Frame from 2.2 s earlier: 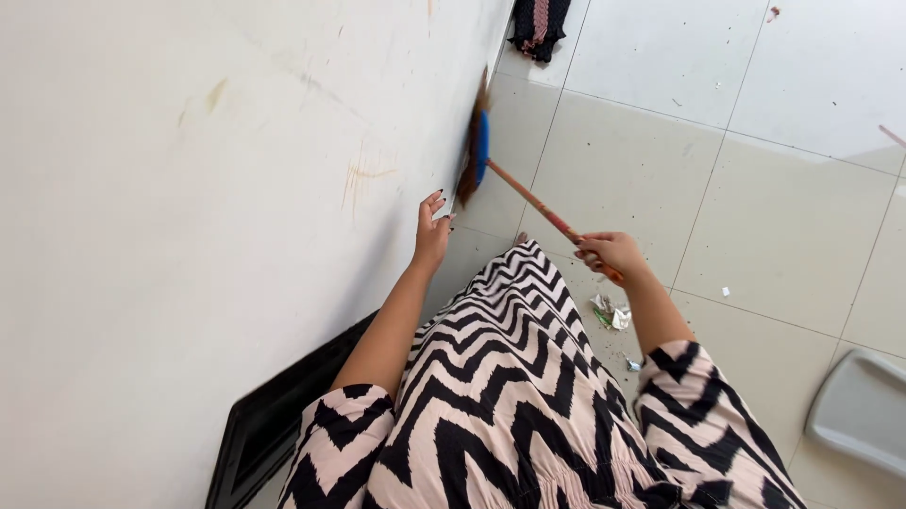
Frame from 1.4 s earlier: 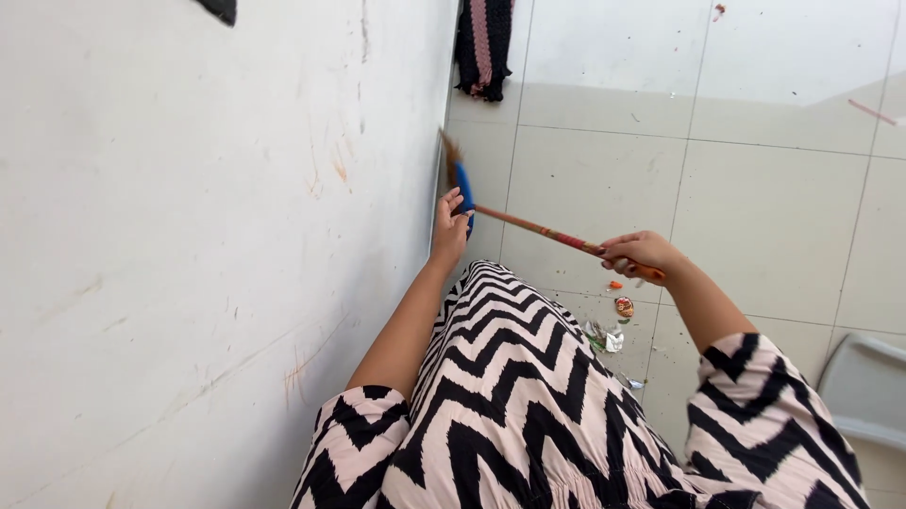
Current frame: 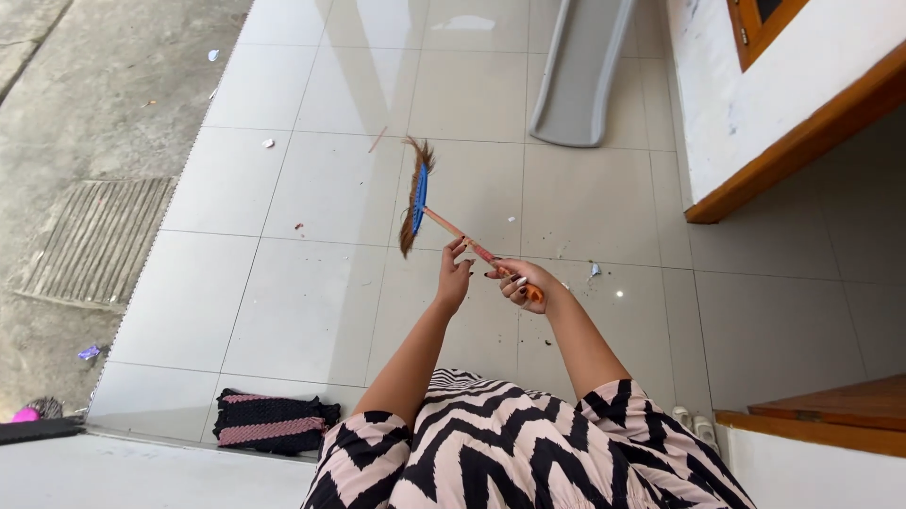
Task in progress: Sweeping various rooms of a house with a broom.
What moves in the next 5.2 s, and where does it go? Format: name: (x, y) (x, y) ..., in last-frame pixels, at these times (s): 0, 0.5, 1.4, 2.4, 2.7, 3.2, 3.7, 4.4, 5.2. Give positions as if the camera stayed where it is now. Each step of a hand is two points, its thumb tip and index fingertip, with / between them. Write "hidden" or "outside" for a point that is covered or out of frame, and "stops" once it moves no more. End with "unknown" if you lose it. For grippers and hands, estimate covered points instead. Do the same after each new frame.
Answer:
broom with blue head and orange handle: (447, 226) (674, 290) (523, 277) (549, 260) (689, 224) (590, 220) (667, 153) (582, 104) outside
red and white snack wrapper: (526, 283) (526, 283) (526, 283) (480, 220) (457, 201) (457, 201) (401, 167) (284, 233) (284, 233)
crumpled white paper: (558, 289) (558, 289) (558, 289) (430, 264) (310, 263) stops
crumpled silvery wrapper: (554, 306) (554, 306) (432, 227) (403, 228) stops
small orange cap: (506, 292) (506, 292) (428, 230) (392, 229) stops
green plastic strip: hidden (573, 298) (394, 226) (293, 243) stops
small blue-white scrap: (595, 269) (595, 269) (595, 269) (440, 247) (333, 246) stops
left hand: (466, 260)/(460, 237) (514, 278)/(513, 254) (505, 266)/(502, 244) (581, 266)/(573, 247) (605, 237)/(596, 220) (585, 180)/(576, 164) (578, 158)/(568, 145) (610, 116)/(598, 103) (631, 47)/(625, 40)
right hand: (497, 260)/(492, 276) (688, 352)/(681, 358) (595, 335)/(586, 334) (623, 305)/(616, 307) (760, 289)/(753, 293) (620, 250)/(625, 255) (711, 195)/(710, 201) (648, 131)/(643, 138) (721, 34)/(715, 39)

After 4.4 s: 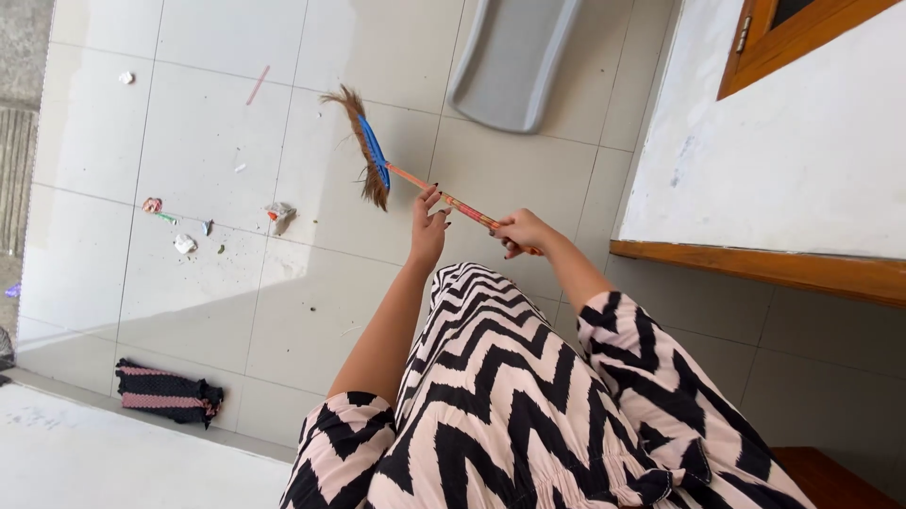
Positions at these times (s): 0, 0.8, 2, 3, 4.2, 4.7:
broom with blue head and orange handle: (413, 180) outside (654, 46) (403, 186) (293, 98) (266, 102)
left hand: (440, 213)/(433, 185) (527, 64)/(528, 42) (532, 73)/(534, 50) (437, 199)/(430, 172) (233, 204)/(218, 190) (223, 138)/(207, 128)
right hand: (494, 235)/(492, 237) (662, 74)/(654, 78) (678, 114)/(678, 110) (482, 228)/(478, 228) (362, 144)/(368, 142) (312, 104)/(314, 100)

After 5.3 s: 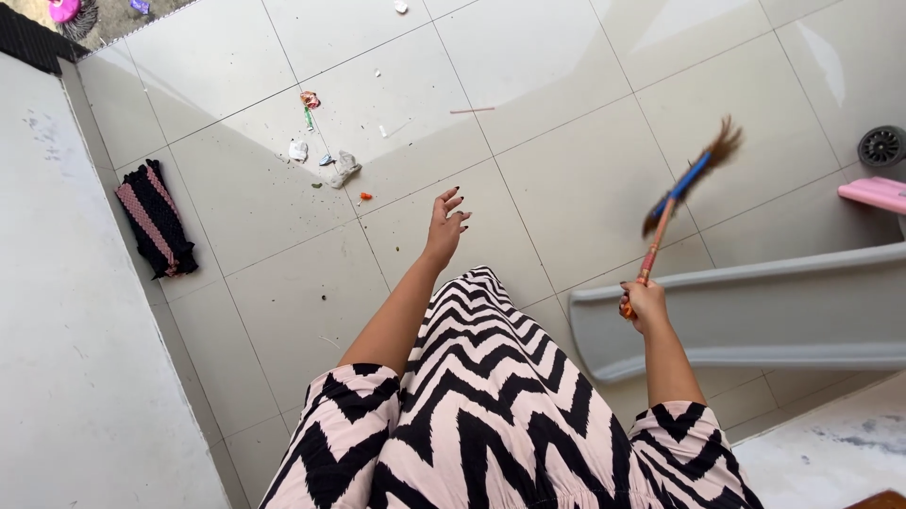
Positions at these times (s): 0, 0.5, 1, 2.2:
broom with blue head and orange handle: (661, 226) (443, 125) (328, 131) (401, 255)
pink straw: (471, 110) (475, 80) outside outside
left hand: (457, 215)/(454, 190) (388, 173)/(381, 152) (315, 143)/(300, 128) (357, 318)/(334, 322)
right hand: (623, 283)/(630, 283) (477, 158)/(477, 156) (408, 140)/(407, 159) (448, 204)/(444, 203)

